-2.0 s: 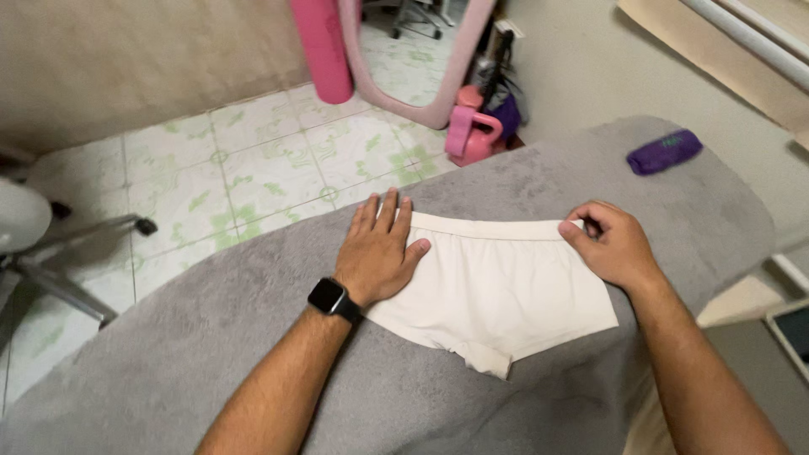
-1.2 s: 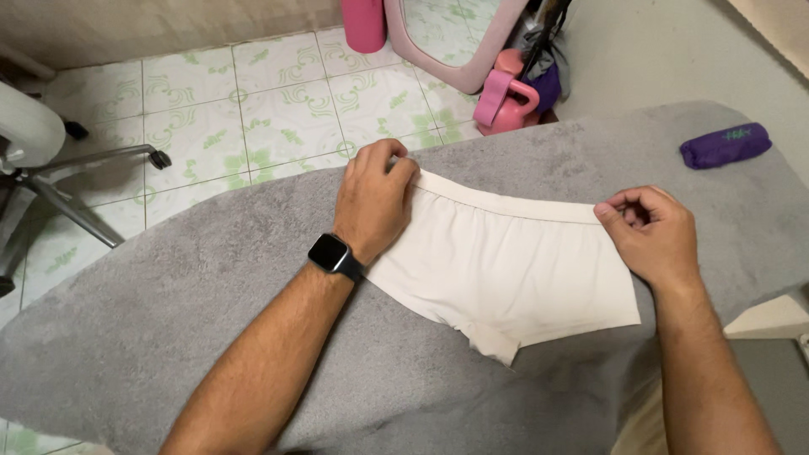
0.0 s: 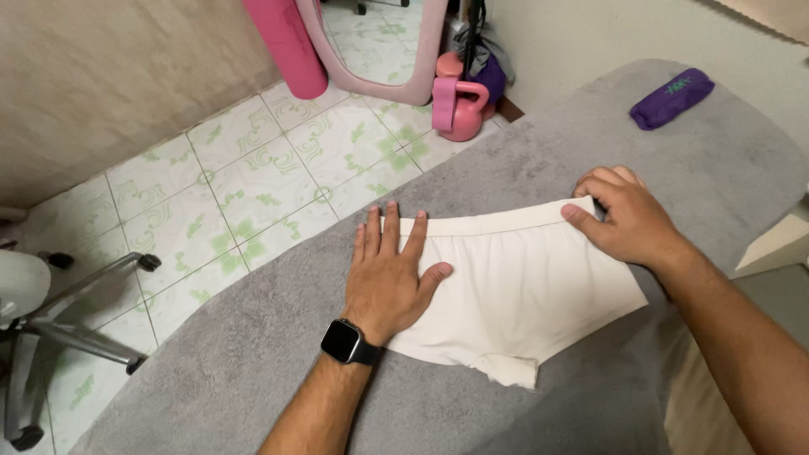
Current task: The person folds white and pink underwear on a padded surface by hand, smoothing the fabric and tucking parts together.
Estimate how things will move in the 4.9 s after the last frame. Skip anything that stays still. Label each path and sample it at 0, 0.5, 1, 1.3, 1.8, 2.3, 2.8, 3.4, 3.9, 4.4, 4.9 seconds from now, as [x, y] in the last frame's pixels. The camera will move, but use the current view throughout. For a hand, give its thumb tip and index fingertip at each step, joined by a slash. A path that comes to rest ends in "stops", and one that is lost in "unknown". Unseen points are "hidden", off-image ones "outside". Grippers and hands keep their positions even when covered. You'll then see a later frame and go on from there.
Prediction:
white underwear: [506, 288] [494, 290] [496, 290] [493, 291] [491, 290] [490, 294] [491, 297] [491, 298] [487, 295] [496, 291] [497, 293]
left hand: [449, 266]/[419, 215] [458, 279]/[424, 218] [473, 288]/[467, 238] [472, 287]/[467, 238] [468, 289]/[464, 239] [467, 288]/[463, 240] [468, 286]/[464, 238] [475, 300]/[461, 239] [483, 323]/[461, 237] [482, 316]/[460, 235] [386, 230]/[384, 221]
right hand: [564, 214]/[577, 206] [516, 355]/[522, 305] [498, 393]/[514, 372] [515, 406]/[532, 365] [509, 378]/[520, 391] [524, 383]/[517, 378] [511, 396]/[503, 382] [555, 412]/[563, 389] [630, 337]/[616, 309] [639, 224]/[649, 206] [579, 210]/[579, 207]

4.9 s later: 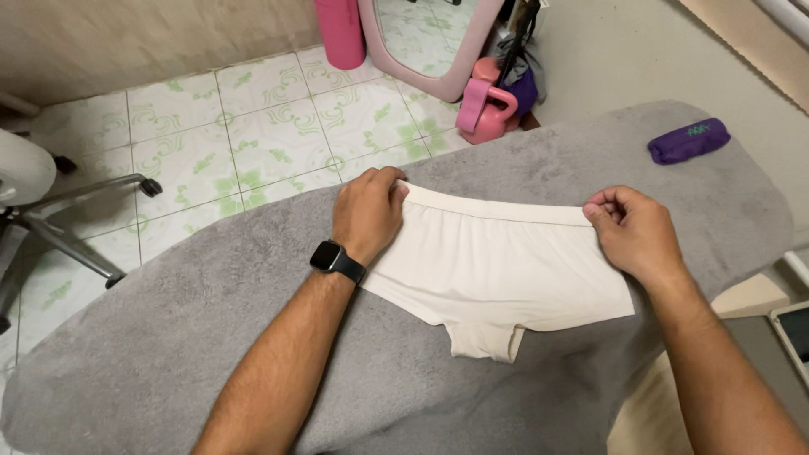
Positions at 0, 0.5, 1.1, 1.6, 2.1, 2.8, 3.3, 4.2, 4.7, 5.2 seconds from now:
white underwear: [493, 269] [492, 268] [488, 273] [490, 274] [520, 265] [532, 275] [531, 268] [529, 270] [526, 274] [528, 265]
left hand: [403, 187]/[402, 179] [462, 246]/[444, 195] [398, 239]/[360, 209] [390, 259]/[391, 212] [480, 193]/[478, 174] [485, 205]/[489, 195] [478, 208]/[484, 191] [482, 188]/[487, 183] [480, 205]/[484, 199] [479, 194]/[476, 192]
right hand: [587, 209]/[588, 206] [512, 266]/[530, 202] [480, 242]/[488, 195] [424, 203]/[411, 190] [501, 197]/[493, 195] [492, 279]/[526, 222] [499, 296]/[530, 239] [519, 210]/[523, 203] [508, 218]/[515, 209] [506, 297]/[517, 288]

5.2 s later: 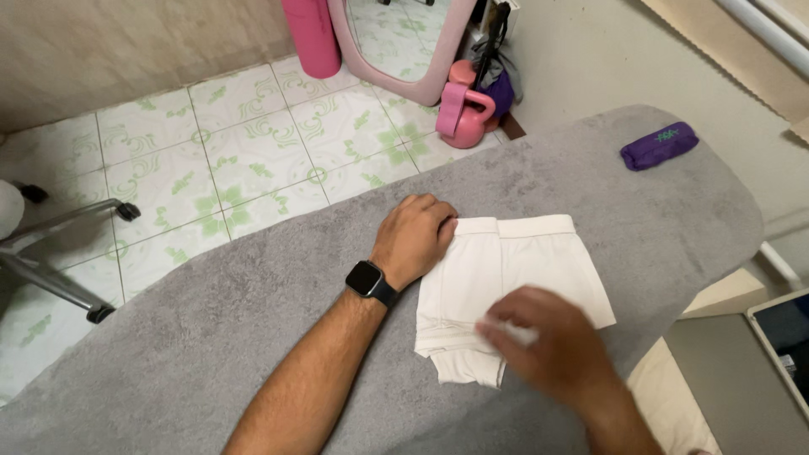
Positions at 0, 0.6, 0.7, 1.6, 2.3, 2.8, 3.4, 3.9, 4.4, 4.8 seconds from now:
white underwear: [506, 291] [512, 294] [516, 295] [512, 296] [515, 298] [515, 299] [477, 302] stops
left hand: [453, 221]/[451, 219] [493, 272]/[497, 228] [494, 282]/[497, 230] [494, 279]/[495, 228] [498, 281]/[497, 228] [496, 272]/[496, 234] [474, 232]/[473, 214] [467, 237]/[469, 224] [467, 247]/[470, 229] [465, 253]/[467, 237]
right hand: [484, 327]/[494, 317] [454, 355]/[444, 334] [455, 359]/[448, 341] [652, 440]/[684, 430] [609, 354]/[652, 330] [567, 284]/[587, 294] [454, 302]/[458, 292] [524, 249]/[527, 217] [509, 253]/[502, 214] [506, 255]/[500, 228]

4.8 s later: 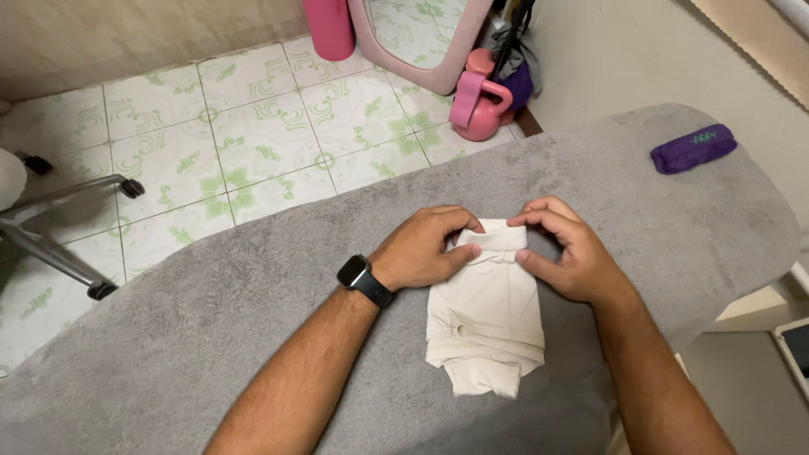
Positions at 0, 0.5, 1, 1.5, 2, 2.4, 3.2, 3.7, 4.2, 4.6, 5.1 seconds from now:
left hand: [476, 253]/[479, 236] [468, 237]/[478, 219] [462, 232]/[473, 215] [461, 234]/[471, 216] [463, 235]/[472, 217] [458, 228]/[467, 221] [457, 229]/[468, 225] [453, 237]/[465, 224] [460, 233]/[471, 211] [460, 227]/[470, 208] [477, 223]/[501, 198]
right hand: [519, 257]/[513, 228] [505, 244]/[510, 230] [473, 324]/[487, 294] [442, 340]/[451, 330] [461, 317]/[461, 317] [434, 350]/[442, 341] [523, 301]/[527, 290] [492, 246]/[504, 222] [505, 227]/[517, 202] [404, 368]/[433, 271] [407, 390]/[422, 302]

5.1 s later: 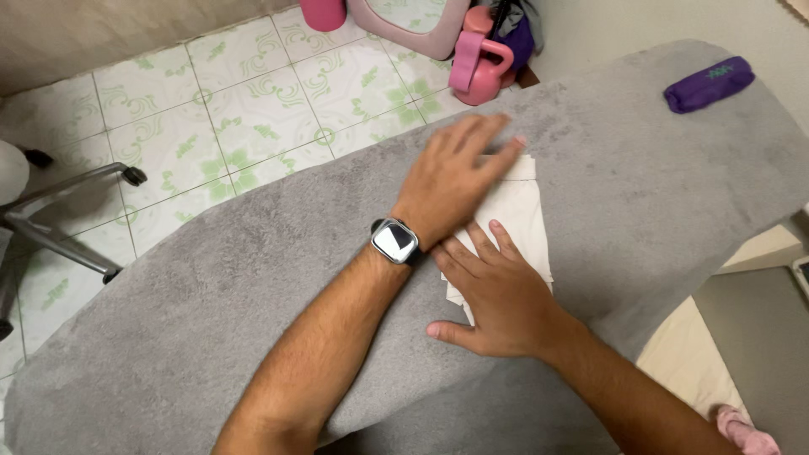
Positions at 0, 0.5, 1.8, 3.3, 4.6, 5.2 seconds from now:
white underwear: [501, 234] [505, 243] [496, 222] [497, 219] [504, 258] [529, 263]
left hand: [489, 168]/[513, 139] [527, 222]/[537, 177] [495, 283]/[483, 276] [476, 251]/[479, 245] [463, 256]/[434, 217] [497, 278]/[482, 233]
right hand: [428, 330]/[438, 248] [439, 371]/[440, 280] [524, 279]/[519, 266] [485, 307]/[487, 261] [495, 293]/[514, 231] [503, 300]/[555, 239]

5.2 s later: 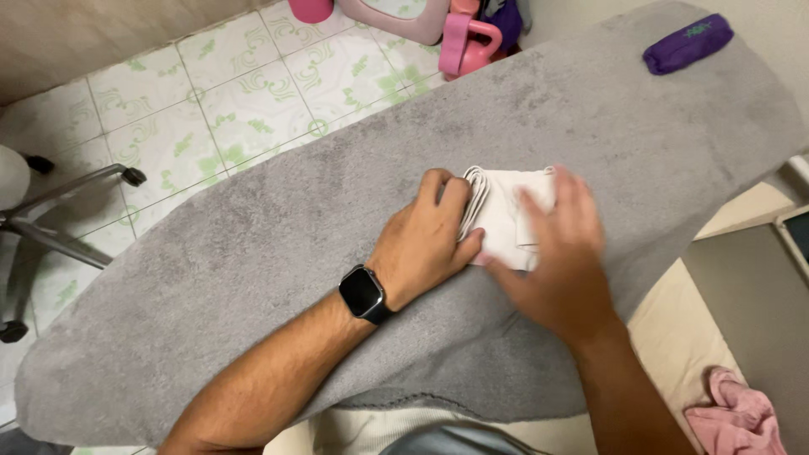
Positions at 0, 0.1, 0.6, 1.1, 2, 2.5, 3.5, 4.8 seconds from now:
white underwear: [506, 217] [509, 217] [508, 218] [504, 215] [503, 218] [508, 217] [512, 212] [529, 205]
left hand: [476, 235]/[459, 192] [487, 234]/[466, 195] [494, 249]/[486, 233] [489, 259]/[483, 243] [474, 250]/[481, 244] [489, 258]/[493, 249] [481, 241]/[499, 234] [510, 226]/[515, 203]
right hand: [483, 255]/[530, 193] [523, 246]/[569, 216] [524, 248]/[548, 241] [516, 232]/[548, 209] [495, 188]/[481, 175] [508, 187]/[479, 174] [544, 231]/[583, 213] [534, 217]/[550, 202]

